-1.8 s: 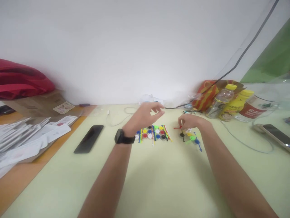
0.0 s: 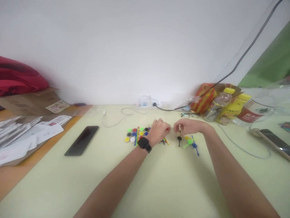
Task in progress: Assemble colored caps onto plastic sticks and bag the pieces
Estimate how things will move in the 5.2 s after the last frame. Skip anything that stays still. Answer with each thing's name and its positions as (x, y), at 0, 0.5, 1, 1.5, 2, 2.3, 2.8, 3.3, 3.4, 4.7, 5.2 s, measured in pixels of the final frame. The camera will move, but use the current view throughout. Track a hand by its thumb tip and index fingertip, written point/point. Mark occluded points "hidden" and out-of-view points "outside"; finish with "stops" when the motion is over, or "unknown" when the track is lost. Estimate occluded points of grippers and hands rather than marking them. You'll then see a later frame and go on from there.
red stick: (177, 122) (181, 128) (181, 128) (181, 128) (181, 128) (181, 128) (181, 128) (181, 128) (181, 128) hidden hidden
black cap: (179, 138) (176, 121) (175, 118) (176, 134) (174, 131) stops
black stick: (179, 143) (177, 124) (175, 116) (181, 128) (179, 127) (179, 127) (179, 127) (179, 127) (179, 127) hidden hidden
white cap: hidden hidden hidden hidden (190, 131) (181, 120) (173, 114) (173, 114) (172, 116) hidden (171, 134)
white stick: hidden hidden hidden hidden (187, 131) (181, 116) (174, 111) (174, 111) (173, 113) hidden hidden
yellow cap: (187, 138) (187, 138) (187, 138) (187, 138) (187, 138) (187, 138) (187, 138) (187, 138) (187, 138) (187, 138) (186, 129)
yellow stick: hidden hidden hidden hidden hidden hidden hidden hidden hidden (186, 136) (186, 128)
left hand: (170, 131)/(170, 133) (172, 123)/(174, 120) (176, 126)/(175, 125) (176, 136)/(178, 137) (174, 134)/(173, 135) (176, 126)/(179, 120) (176, 120)/(177, 119) (173, 121)/(176, 120) (172, 122)/(174, 122) (172, 135)/(170, 131) (176, 137)/(176, 132)
right hand: (182, 135)/(178, 134) (177, 124)/(177, 124) (178, 120)/(174, 119) (184, 125)/(181, 122) (193, 134)/(192, 131) (182, 122)/(183, 121) (173, 118)/(174, 117) (174, 121)/(172, 119) (174, 121)/(171, 119) (188, 138)/(188, 134) (189, 131)/(188, 130)

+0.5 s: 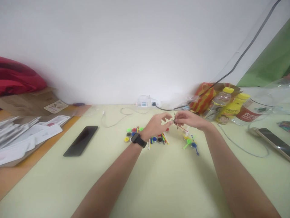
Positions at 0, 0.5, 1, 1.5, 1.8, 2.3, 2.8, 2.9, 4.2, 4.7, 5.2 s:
black cap: (175, 121) (174, 118) (176, 134) (173, 131) stops
black stick: (176, 124) (175, 116) (181, 127) (179, 127) (179, 127) (179, 127) (179, 127) (179, 127) hidden hidden hidden
white cap: hidden hidden hidden (190, 131) (181, 119) (173, 114) (173, 114) (172, 115) hidden (171, 133) (170, 133)
white stick: hidden hidden hidden (186, 131) (180, 116) (174, 110) (173, 111) (173, 113) hidden hidden hidden
yellow cap: (186, 137) (186, 137) (186, 137) (186, 137) (186, 137) (186, 137) (186, 137) (186, 137) (186, 137) (186, 129) (175, 116)
yellow stick: hidden hidden hidden hidden hidden hidden hidden hidden (185, 135) (185, 127) (176, 113)
left hand: (172, 122)/(173, 119) (175, 125)/(174, 125) (176, 136)/(177, 137) (174, 134)/(172, 134) (176, 126)/(178, 120) (176, 120)/(177, 119) (173, 121)/(175, 119) (172, 122)/(173, 121) (172, 135)/(169, 131) (176, 137)/(176, 132) (176, 122)/(178, 118)
right hand: (176, 124)/(177, 124) (177, 119)/(174, 119) (184, 125)/(180, 121) (193, 133)/(192, 130) (181, 122)/(182, 121) (173, 118)/(173, 117) (174, 121)/(171, 119) (174, 120)/(171, 119) (188, 137)/(188, 134) (189, 130)/(187, 130) (175, 121)/(174, 121)

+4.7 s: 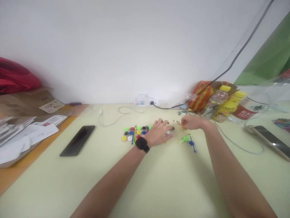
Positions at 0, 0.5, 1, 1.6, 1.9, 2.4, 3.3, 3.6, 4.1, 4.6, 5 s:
yellow cap: (183, 127) (171, 115) (169, 113) (174, 137) (172, 133) stops
yellow stick: (183, 126) (173, 112) (171, 111) (180, 124) (177, 123) (177, 123) hidden hidden hidden hidden hidden
green cap: (186, 139) (186, 139) (186, 139) (186, 139) (184, 139) (180, 124) (177, 141) (170, 138) (168, 136) stops
green stick: (183, 141) (183, 141) (183, 141) (183, 141) (181, 142) (181, 127) (177, 122) (179, 127) stops
blue cap: (191, 143) (191, 143) (191, 143) (191, 143) (191, 143) (191, 143) (191, 143) (191, 143) (191, 142) (172, 115) (169, 117)
blue stick: (193, 147) (193, 147) (193, 147) (193, 147) (193, 147) (193, 147) (193, 147) (193, 147) (194, 147) (174, 120) (170, 117)
left hand: (173, 135)/(173, 131) (173, 120)/(175, 117) (171, 120)/(174, 116) (177, 140)/(178, 140) (174, 135)/(175, 136) (174, 130)/(177, 125) (179, 144)/(179, 142) (172, 141)/(174, 139) (171, 138)/(169, 133) (175, 120)/(173, 116) (171, 120)/(173, 117)
right hand: (186, 129)/(185, 128) (172, 120)/(171, 120) (170, 119)/(167, 115) (181, 125)/(180, 123) (187, 140)/(184, 136) (181, 129)/(182, 128) (178, 124)/(175, 122) (186, 128)/(185, 125) (191, 143)/(188, 139) (171, 114)/(169, 109) (173, 118)/(170, 115)

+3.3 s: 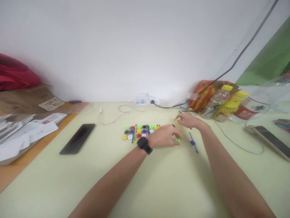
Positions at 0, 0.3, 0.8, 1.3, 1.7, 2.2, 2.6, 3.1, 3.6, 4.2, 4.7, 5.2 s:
green cap: (178, 140) (171, 137) (169, 135) stops
green stick: (178, 121) (180, 126) (180, 126) (180, 126) (180, 126) hidden hidden hidden hidden hidden hidden hidden
blue cap: (193, 143) (193, 143) (192, 141) (173, 114) (171, 115) (176, 129) (177, 138) (177, 135) (174, 133) (172, 134) stops
blue stick: (195, 147) (195, 147) (195, 146) (175, 118) (172, 116) (178, 115) (177, 122) (179, 125) (180, 129) (183, 131) (176, 136) (174, 136)
bundle of mixed-color sticks: hidden (185, 125) (185, 125) (185, 125) (185, 125) (185, 125) (181, 124) (178, 123) (184, 124) (181, 129) (174, 134) (173, 133)
left hand: (179, 143)/(180, 141) (173, 141)/(175, 138) (172, 137)/(169, 132) (176, 119)/(174, 115) (172, 119)/(174, 116) (177, 133)/(178, 132) (178, 141)/(179, 142) (178, 138)/(177, 138) (176, 135)/(177, 135) (171, 125)/(174, 121) (161, 115)/(162, 112) (139, 116)/(141, 112)
right hand: (178, 123)/(176, 121) (187, 127)/(186, 125) (192, 142)/(189, 138) (172, 112)/(170, 108) (174, 117)/(171, 114) (177, 120)/(175, 117) (177, 127)/(176, 123) (182, 128)/(184, 129) (181, 120)/(184, 122) (179, 131)/(183, 131) (172, 134)/(178, 135) (171, 122)/(170, 123)

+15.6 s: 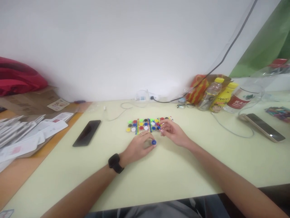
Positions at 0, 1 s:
blue cap: (154, 142) (150, 137)
blue stick: (159, 127) (154, 138)
left hand: (154, 145)/(155, 143) (154, 140)/(155, 135)
right hand: (161, 131)/(159, 126) (157, 139)/(156, 141)

